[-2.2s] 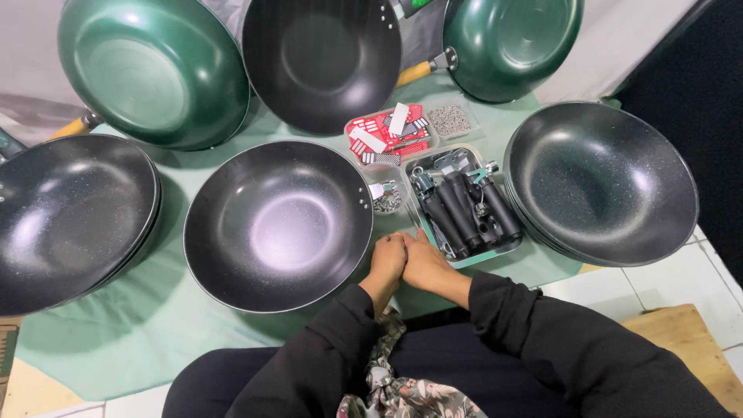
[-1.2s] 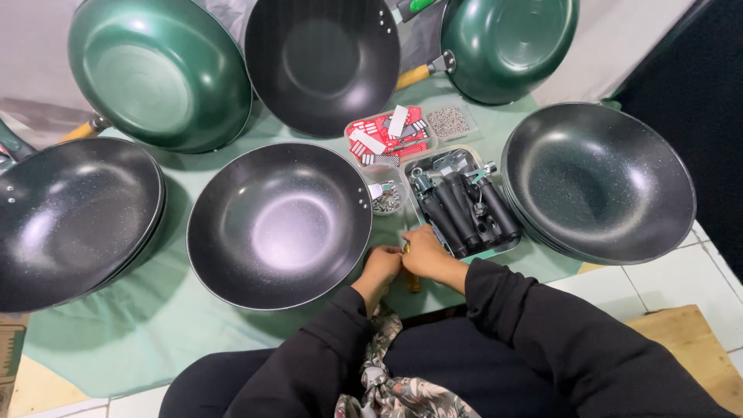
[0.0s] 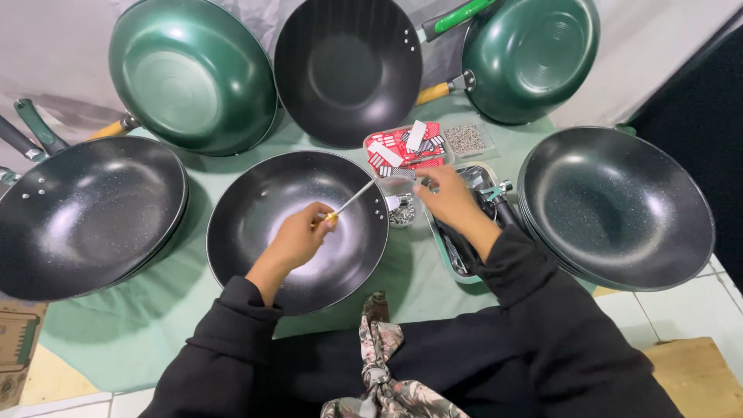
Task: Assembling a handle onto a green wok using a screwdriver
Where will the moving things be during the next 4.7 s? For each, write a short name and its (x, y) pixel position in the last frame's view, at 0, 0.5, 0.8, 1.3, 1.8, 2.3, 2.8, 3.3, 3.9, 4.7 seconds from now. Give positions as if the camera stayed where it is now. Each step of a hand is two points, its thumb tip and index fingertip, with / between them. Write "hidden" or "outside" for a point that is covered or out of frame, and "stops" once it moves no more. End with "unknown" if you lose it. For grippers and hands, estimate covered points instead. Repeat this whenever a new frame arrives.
left hand: (331, 225)/(333, 215) (323, 231)/(323, 220) (327, 233)/(326, 218) (325, 229)/(324, 215) (325, 231)/(325, 216) (324, 232)/(323, 216) (321, 232)/(314, 220) (318, 231)/(312, 214) (319, 229)/(310, 215) (316, 228)/(305, 216)
right hand: (415, 190)/(416, 173) (384, 200)/(386, 199) (386, 201)/(388, 203) (386, 202)/(388, 203) (386, 202)/(387, 204) (385, 202)/(388, 206) (382, 206)/(385, 207) stops

